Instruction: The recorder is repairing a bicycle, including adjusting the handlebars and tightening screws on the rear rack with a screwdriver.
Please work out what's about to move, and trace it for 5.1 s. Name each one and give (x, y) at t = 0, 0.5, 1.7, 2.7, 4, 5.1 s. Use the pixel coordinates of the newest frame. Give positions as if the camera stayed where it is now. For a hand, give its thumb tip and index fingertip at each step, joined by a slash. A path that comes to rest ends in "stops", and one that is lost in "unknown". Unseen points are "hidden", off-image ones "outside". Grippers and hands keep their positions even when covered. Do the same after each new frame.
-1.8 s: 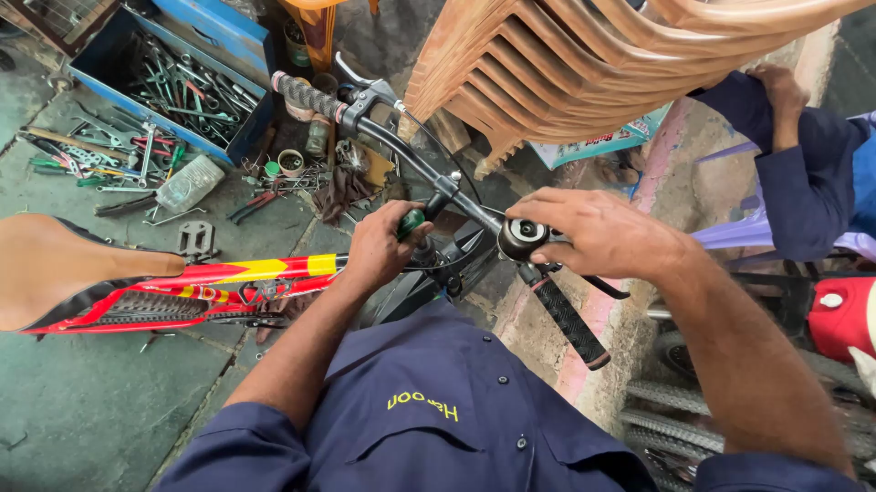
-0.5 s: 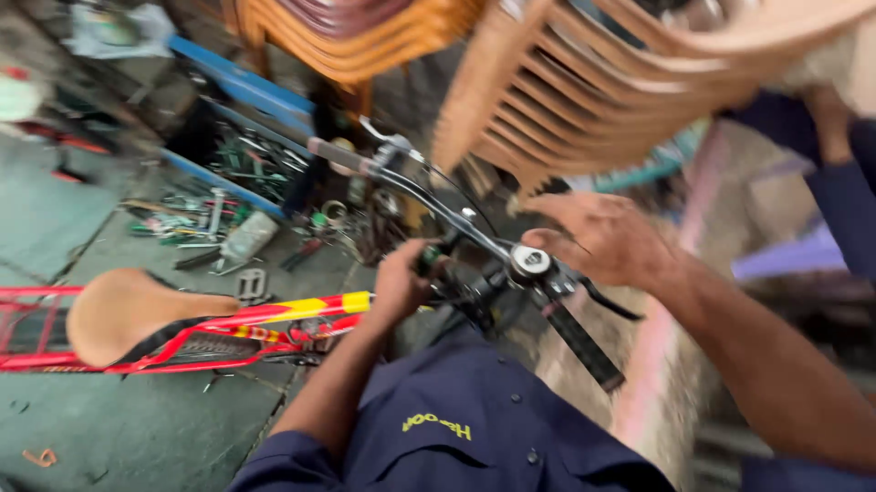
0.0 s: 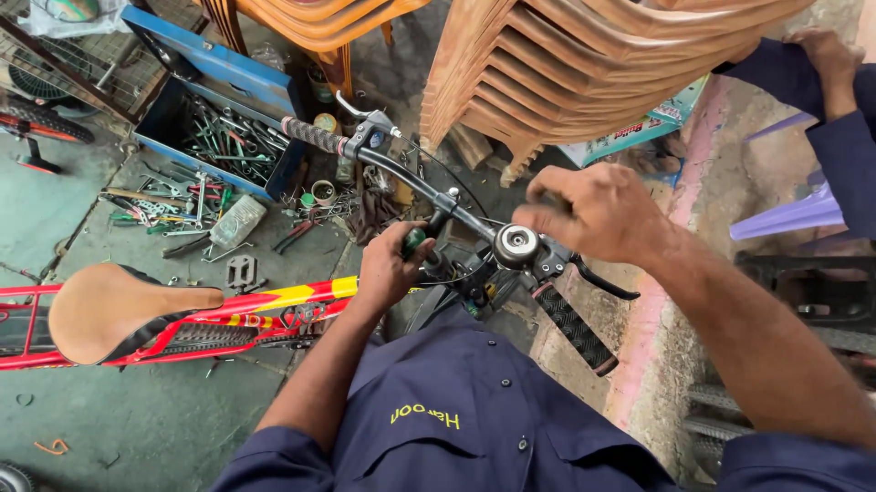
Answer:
green-handled screwdriver: (413, 242) (413, 241) (410, 248) (481, 417) (404, 357) (293, 417)
left hand: (433, 243)/(423, 226) (433, 241)/(423, 224) (431, 250)/(421, 235) (502, 431)/(485, 404) outside outside
right hand: (518, 220)/(538, 201) (513, 278)/(490, 230) (543, 287)/(541, 208) (463, 337)/(439, 352) (395, 365)/(403, 358) (280, 431)/(296, 410)

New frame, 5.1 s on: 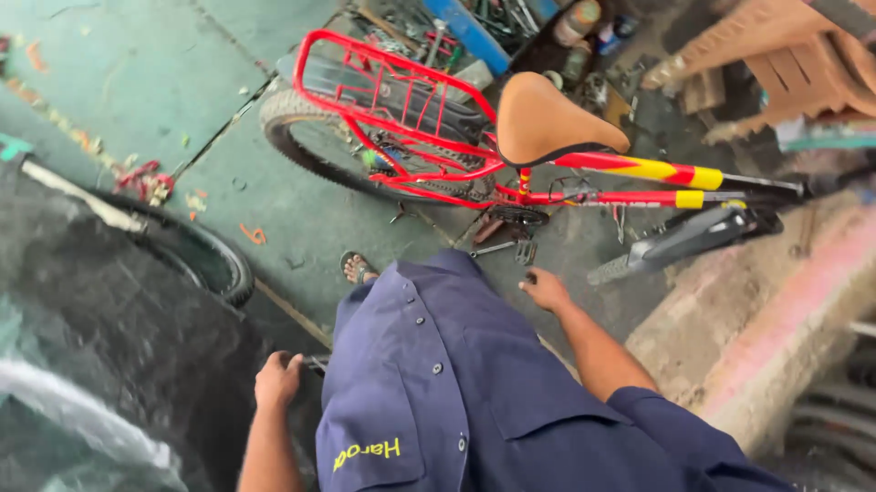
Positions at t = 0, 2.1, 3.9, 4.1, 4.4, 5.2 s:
green-handled screwdriver: (530, 279) (564, 198) hidden hidden hidden hidden
left hand: (299, 356)/(286, 355) (234, 192)/(229, 179) (119, 47)/(110, 47) outside outside outside
right hand: (520, 286)/(528, 275) (584, 183)/(573, 190) (310, 95)/(322, 90) (337, 61)/(348, 62) (288, 121)/(302, 123) (143, 124)/(176, 146)

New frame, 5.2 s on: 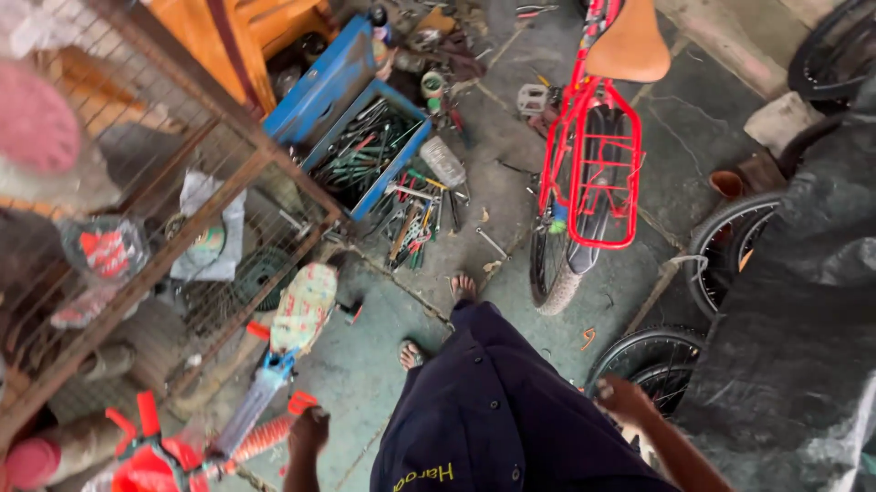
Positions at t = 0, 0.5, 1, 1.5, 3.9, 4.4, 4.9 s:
red and yellow bicycle: (598, 102) (598, 102) (598, 102) (577, 66) (606, 110) (622, 186) (622, 253)
left hand: (332, 408)/(323, 401) (384, 319)/(374, 306) (373, 199)/(358, 187) outside unknown
right hand: (594, 398)/(597, 377) (599, 143)/(620, 120) (658, 15)/outside (592, 51)/(633, 19) (685, 104)/(728, 117) (679, 190)/(718, 208) (639, 285)/(670, 322)

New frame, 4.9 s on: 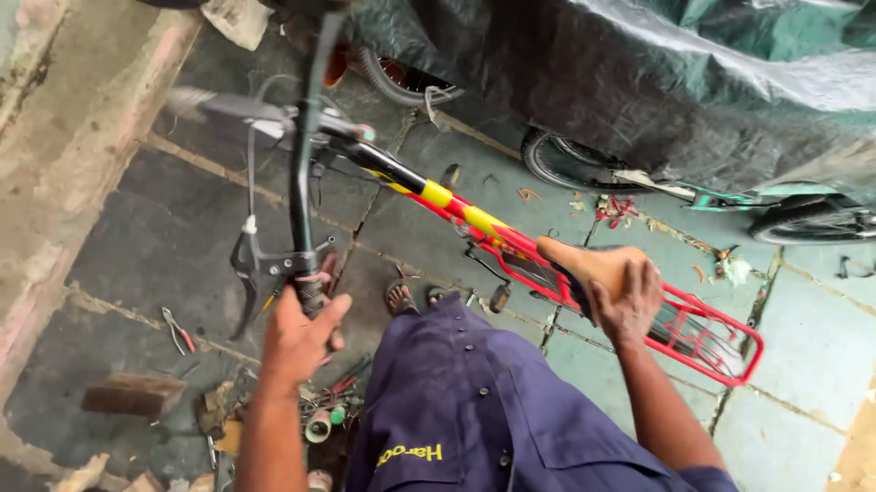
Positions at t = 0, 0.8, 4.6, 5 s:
red and yellow bicycle: (493, 232) (549, 218) (534, 105) (608, 150)
left hand: (346, 295)/(326, 274) (345, 184)/(288, 168) unknown
right hand: (592, 287)/(629, 260) (641, 288)/(680, 273) (650, 113)/(662, 117) (719, 156)/(728, 159)

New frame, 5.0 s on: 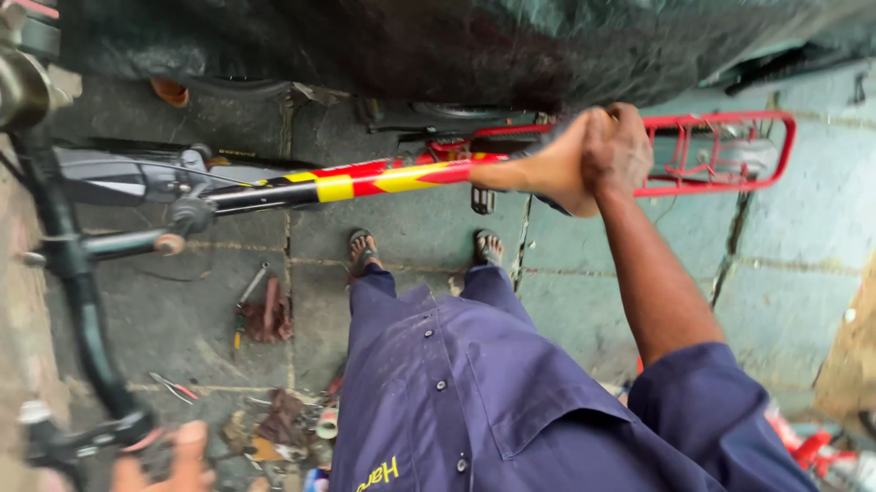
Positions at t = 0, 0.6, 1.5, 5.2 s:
red and yellow bicycle: (431, 178) (544, 198) (674, 178) (735, 174)
left hand: (222, 431)/(205, 440) (445, 385)/(441, 394) (505, 365)/(499, 389) unknown
right hand: (594, 115)/(609, 111) (682, 149)/(705, 138) (813, 152)/(785, 164) (821, 194)/outside

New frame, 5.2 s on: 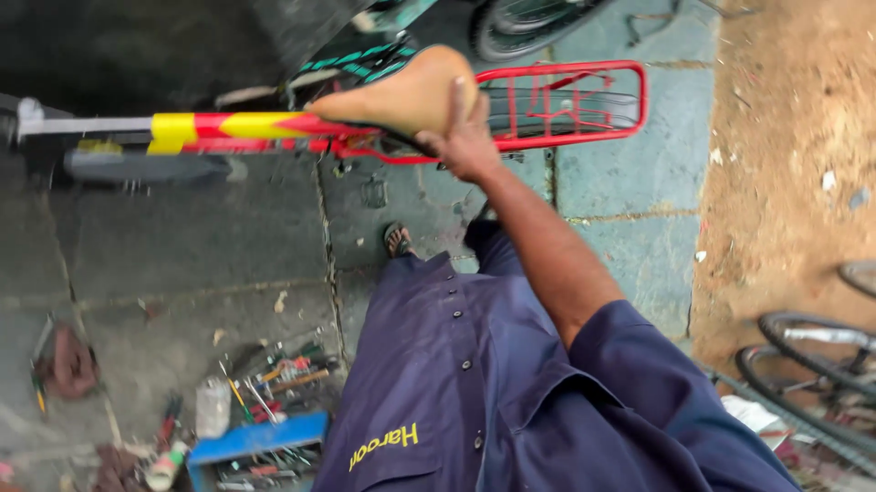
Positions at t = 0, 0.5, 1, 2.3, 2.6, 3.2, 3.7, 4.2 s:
red and yellow bicycle: (301, 133) (302, 135) (323, 104) (359, 179) (348, 192) (391, 227) (359, 342) outside
right hand: (419, 137)/(462, 77) (427, 136)/(470, 76) (441, 103)/(488, 43) (603, 151)/(607, 145) (566, 196)/(572, 176) (526, 159)/(526, 150) (396, 326)/(385, 325) outside

